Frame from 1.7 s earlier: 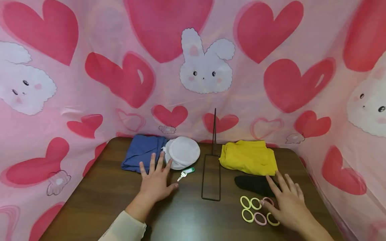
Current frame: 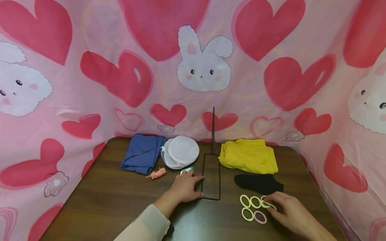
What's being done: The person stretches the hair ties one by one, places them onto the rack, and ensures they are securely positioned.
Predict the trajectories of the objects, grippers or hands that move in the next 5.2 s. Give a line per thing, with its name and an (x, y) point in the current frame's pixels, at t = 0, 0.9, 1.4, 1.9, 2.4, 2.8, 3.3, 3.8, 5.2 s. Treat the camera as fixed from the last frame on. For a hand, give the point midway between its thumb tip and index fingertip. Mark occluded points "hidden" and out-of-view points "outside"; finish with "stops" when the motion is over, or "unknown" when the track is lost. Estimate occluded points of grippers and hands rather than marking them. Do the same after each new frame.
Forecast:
yellow hair tie: (269, 205) (236, 165) (223, 153) (215, 148) (217, 135) (215, 126) (215, 116) (211, 113) (211, 113)
right hand: (267, 209) (236, 169) (222, 156) (215, 152) (215, 141) (215, 129) (216, 117) (220, 121) (252, 174)

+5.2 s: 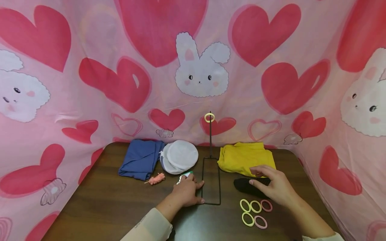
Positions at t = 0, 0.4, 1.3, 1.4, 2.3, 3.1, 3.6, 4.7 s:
pink hair tie: (266, 206) (266, 206) (266, 205) (266, 205) (261, 192) (242, 173) (230, 166) (216, 153)
right hand: (251, 178) (261, 194) (267, 209) (267, 210) (262, 195) (243, 177) (229, 170) (215, 156)

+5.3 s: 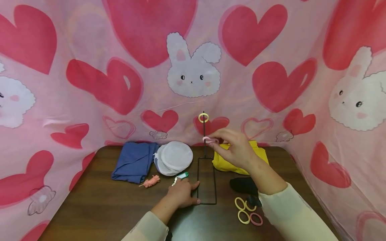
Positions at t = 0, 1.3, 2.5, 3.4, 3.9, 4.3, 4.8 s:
pink hair tie: (210, 140) (207, 119) (203, 119) stops
right hand: (209, 144) (208, 121) (232, 155) (246, 189) (251, 202) (250, 205) (252, 207)

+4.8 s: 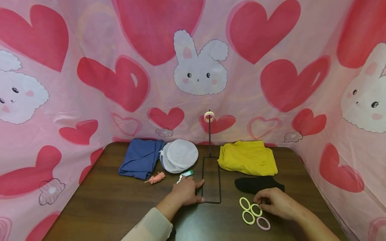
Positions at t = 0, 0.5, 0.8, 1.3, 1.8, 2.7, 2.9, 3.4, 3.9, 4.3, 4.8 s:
yellow hair tie: (256, 210) (256, 207) (254, 202) (243, 189) (230, 179) (218, 161) (215, 155) (215, 147) (212, 134) (211, 125) (211, 120)
right hand: (258, 208) (256, 204) (253, 198) (245, 188) (234, 180) (224, 161) (222, 156) (222, 148) (218, 135) (215, 126) (216, 121)

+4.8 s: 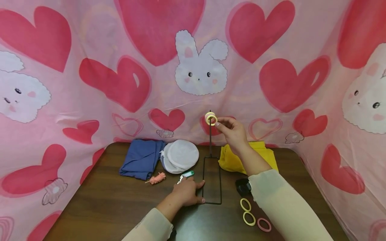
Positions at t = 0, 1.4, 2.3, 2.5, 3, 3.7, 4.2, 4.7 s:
yellow hair tie: (245, 205) (245, 205) (245, 205) (246, 203) (244, 197) (236, 182) (228, 172) (222, 159)
right hand: (217, 122) (240, 183) (247, 208) (247, 206) (245, 201) (237, 185) (229, 174) (222, 161)

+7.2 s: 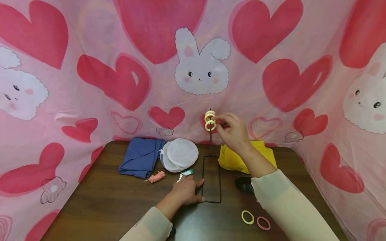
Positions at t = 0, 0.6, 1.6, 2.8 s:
right hand: (216, 122) (213, 126) (224, 135) (240, 197)

